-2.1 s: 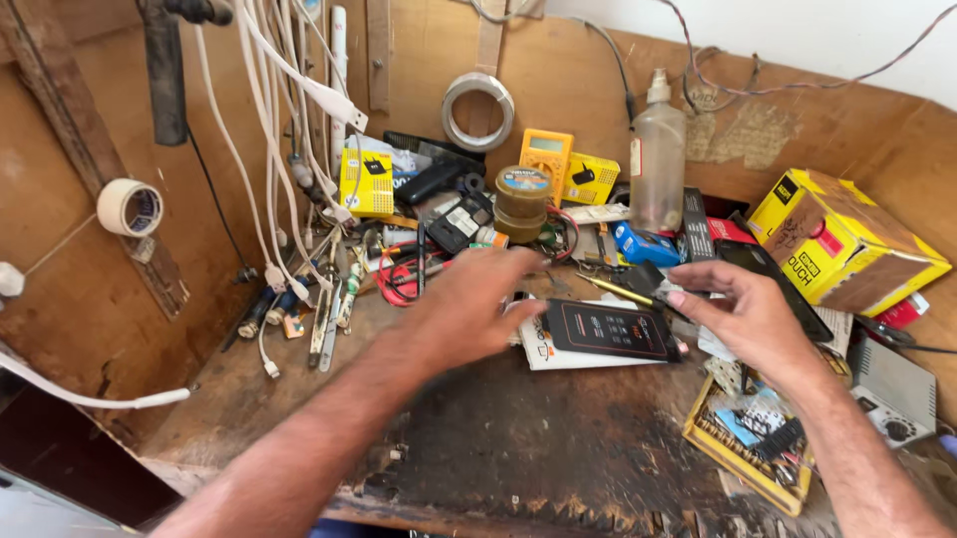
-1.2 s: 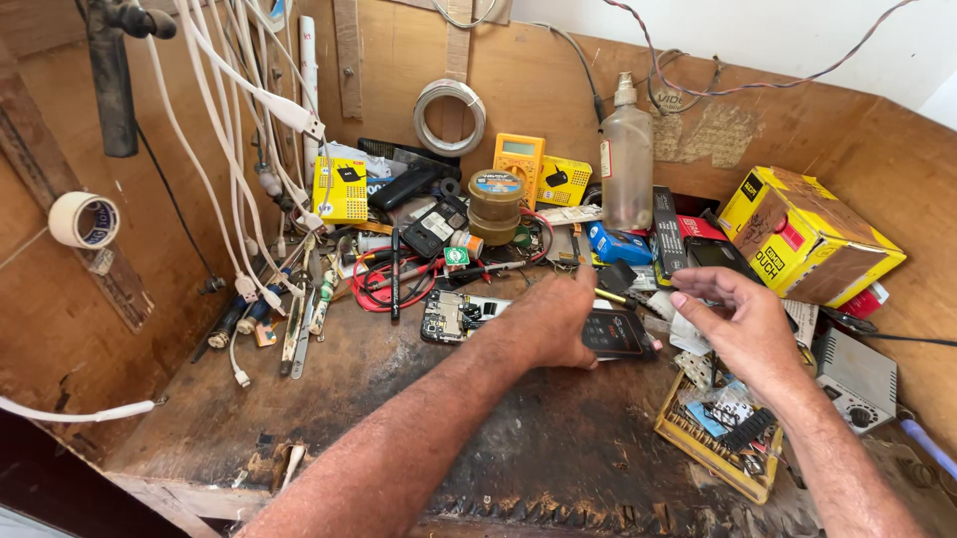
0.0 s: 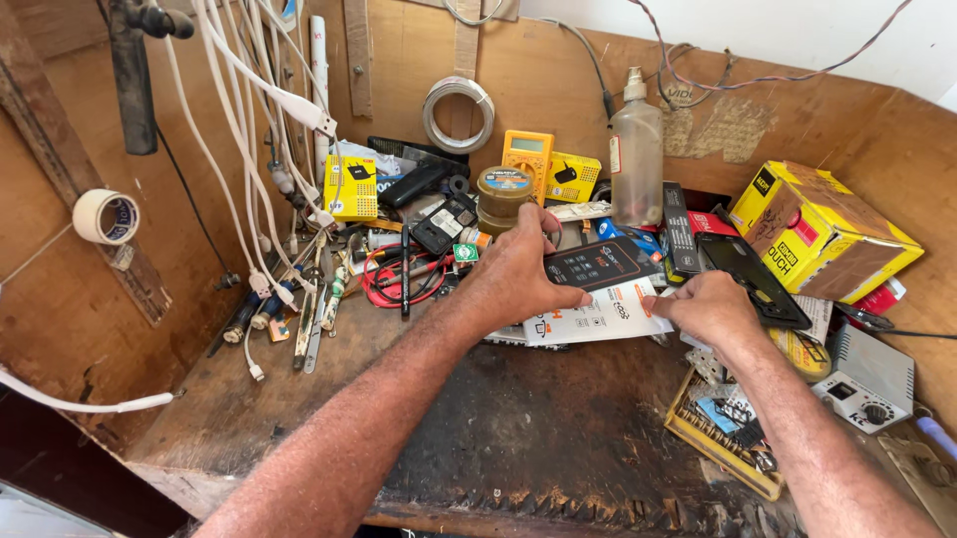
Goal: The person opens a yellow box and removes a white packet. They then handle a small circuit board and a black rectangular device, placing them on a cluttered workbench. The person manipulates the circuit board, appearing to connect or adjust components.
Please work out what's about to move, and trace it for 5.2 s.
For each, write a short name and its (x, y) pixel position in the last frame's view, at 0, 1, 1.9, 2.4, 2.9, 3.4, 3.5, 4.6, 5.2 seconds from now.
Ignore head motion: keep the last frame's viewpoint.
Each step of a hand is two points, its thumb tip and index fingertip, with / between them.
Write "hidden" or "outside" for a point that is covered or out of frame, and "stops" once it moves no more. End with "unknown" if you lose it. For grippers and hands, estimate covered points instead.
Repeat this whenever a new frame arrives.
black phone screen panel: (595, 265) (624, 308) (603, 302) (593, 297) stops
white printed packet: (595, 315) (630, 327) (600, 322) stops
opened phone with exposed circuit board: (516, 336) (516, 336) (516, 336) (455, 314) (445, 307) (439, 309) (442, 309) (446, 310) (433, 314)
left hand: (585, 304)/(548, 228) (610, 343)/(588, 272) (523, 293)/(517, 236) (461, 348)/(452, 276) (453, 343)/(446, 273) (454, 340)/(438, 267) (457, 342)/(440, 271) (433, 342)/(453, 320) (436, 341)/(450, 320)
right hand: (645, 309)/(674, 320) (684, 293)/(695, 294) (666, 302)/(669, 298) (496, 353)/(506, 343) (493, 346)/(502, 333) (491, 346)/(491, 320) (493, 344)/(491, 321) (493, 340)/(489, 319) (483, 336)/(483, 321)

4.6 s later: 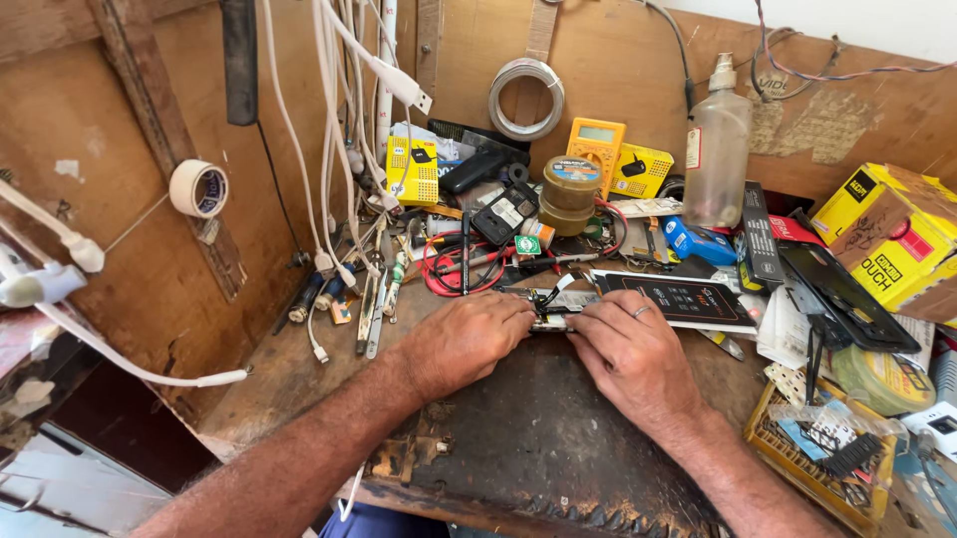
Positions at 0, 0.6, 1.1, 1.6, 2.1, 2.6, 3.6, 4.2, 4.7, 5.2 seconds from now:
opened phone with exposed circuit board: (553, 309) (542, 312) (546, 310) (556, 310) (559, 304) (558, 303) (568, 320) (568, 302) (569, 294) (568, 294)

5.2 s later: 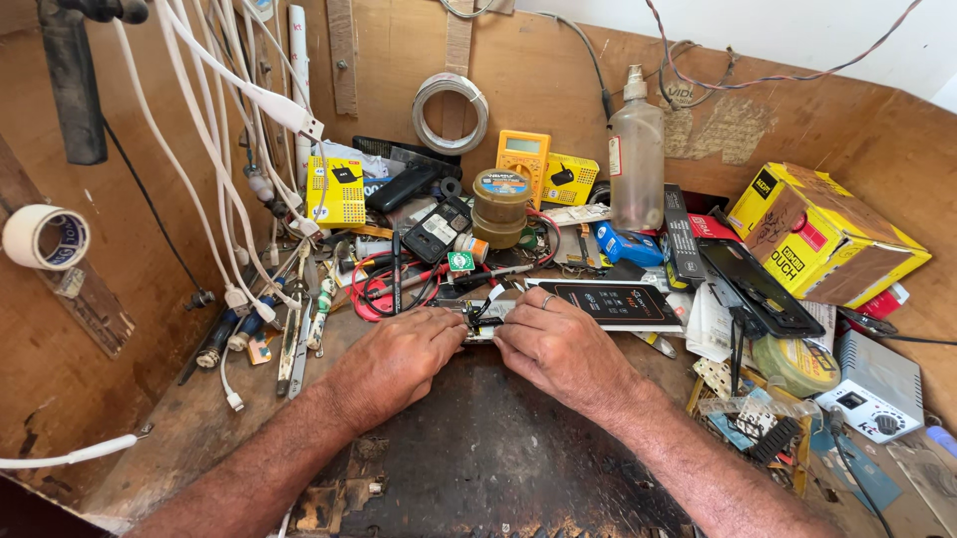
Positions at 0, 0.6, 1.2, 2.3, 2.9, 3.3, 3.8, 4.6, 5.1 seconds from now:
opened phone with exposed circuit board: (483, 320) (484, 321) (485, 320) (485, 319) (486, 319) (484, 318) (496, 317) (507, 296) (512, 301)
left hand: (430, 362)/(461, 328) (431, 362)/(461, 328) (432, 359)/(463, 329) (432, 361)/(463, 328) (432, 361)/(463, 327) (433, 362)/(463, 329) (446, 361)/(466, 330) (474, 345)/(479, 318) (476, 334)/(475, 276)
right hand: (502, 355)/(503, 338) (504, 355)/(501, 337) (506, 357)/(503, 336) (505, 353)/(502, 335) (506, 354)/(504, 335) (504, 352)/(504, 334) (504, 357)/(508, 332) (509, 337)/(517, 314) (560, 295)/(560, 275)

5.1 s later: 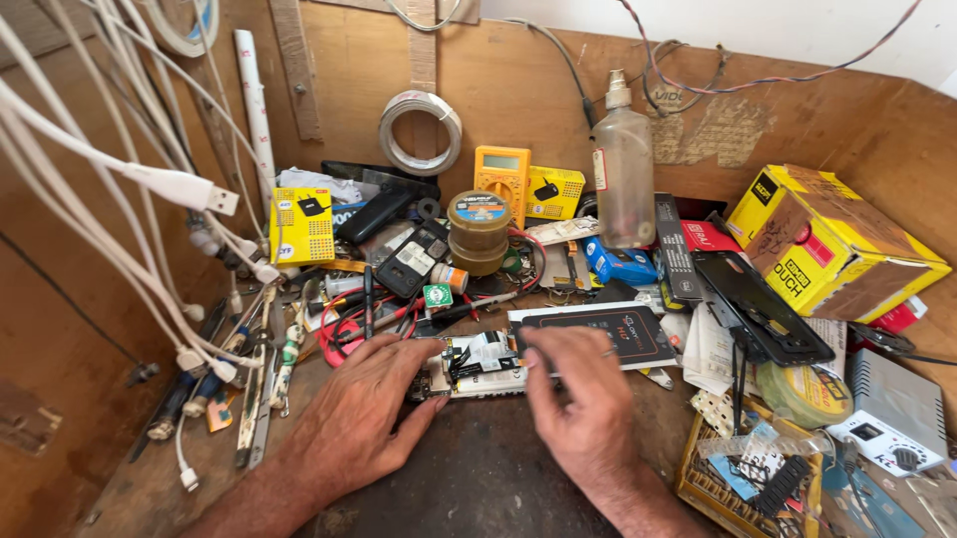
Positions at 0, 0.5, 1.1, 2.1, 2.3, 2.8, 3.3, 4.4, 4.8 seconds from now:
left hand: (438, 405)/(433, 342) (436, 421)/(434, 342) stops
right hand: (529, 357)/(528, 336) (554, 359)/(549, 341) (540, 367)/(533, 349) (504, 405)/(492, 388) (503, 406)/(491, 388) (506, 402)/(494, 388) (505, 399)/(496, 384) (566, 356)/(573, 333) (562, 359)/(569, 337)

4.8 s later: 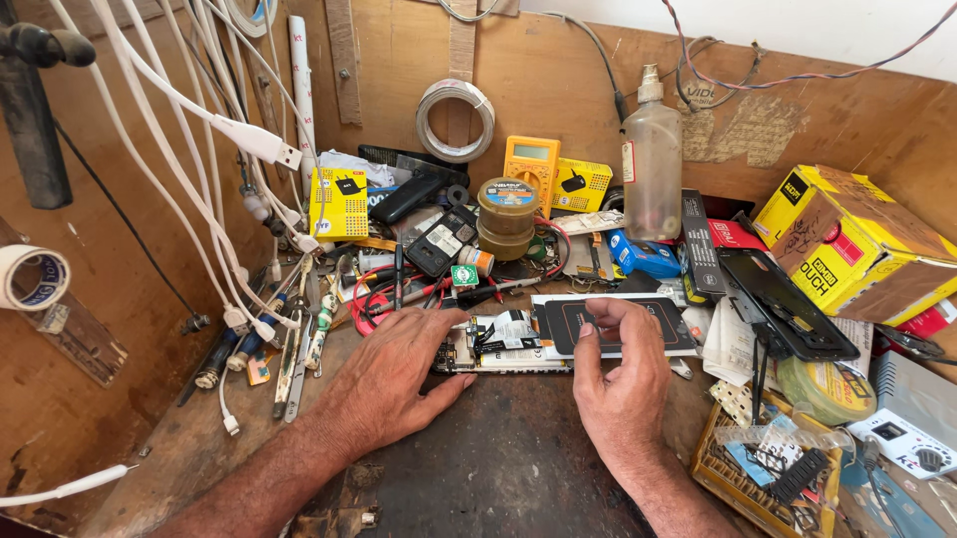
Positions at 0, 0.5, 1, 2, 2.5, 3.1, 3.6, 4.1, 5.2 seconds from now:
left hand: (467, 381)/(462, 314) (462, 385)/(466, 326) (463, 377)/(471, 334) (471, 392)/(456, 307) (468, 385)/(468, 308) (465, 388)/(466, 301) (470, 381)/(462, 293) (472, 381)/(462, 291) (446, 392)/(460, 360)
right hand: (588, 329)/(596, 309) (582, 331)/(589, 310) (576, 333)/(582, 314) (519, 375)/(525, 363) (514, 382)/(521, 363) (505, 393)/(514, 359) (514, 383)/(521, 351) (520, 379)/(515, 358) (519, 382)/(512, 355)

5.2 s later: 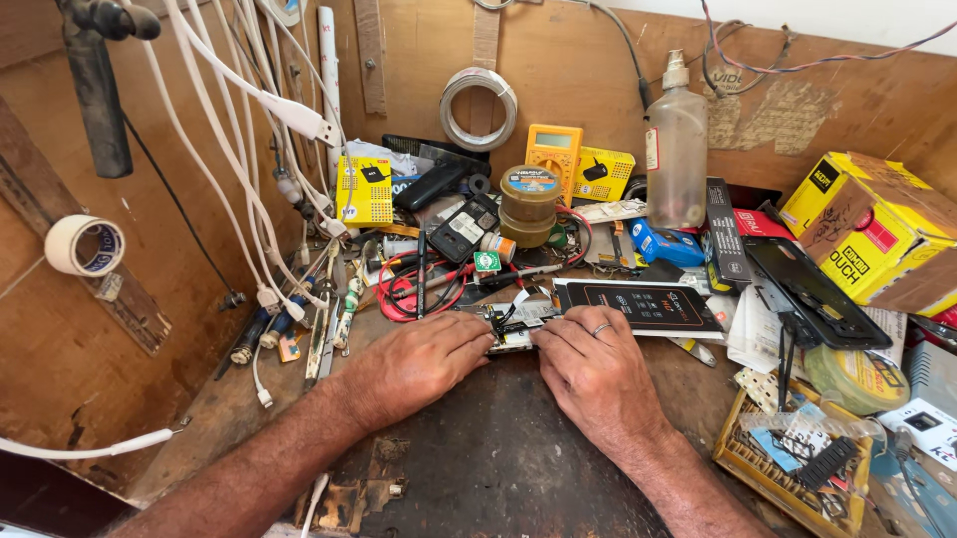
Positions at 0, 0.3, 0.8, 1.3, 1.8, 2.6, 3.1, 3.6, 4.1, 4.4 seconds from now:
right hand: (544, 359)/(538, 332) (543, 357)/(534, 331) (528, 350)/(523, 331) (516, 351)/(516, 336) (516, 350)/(519, 337) stops

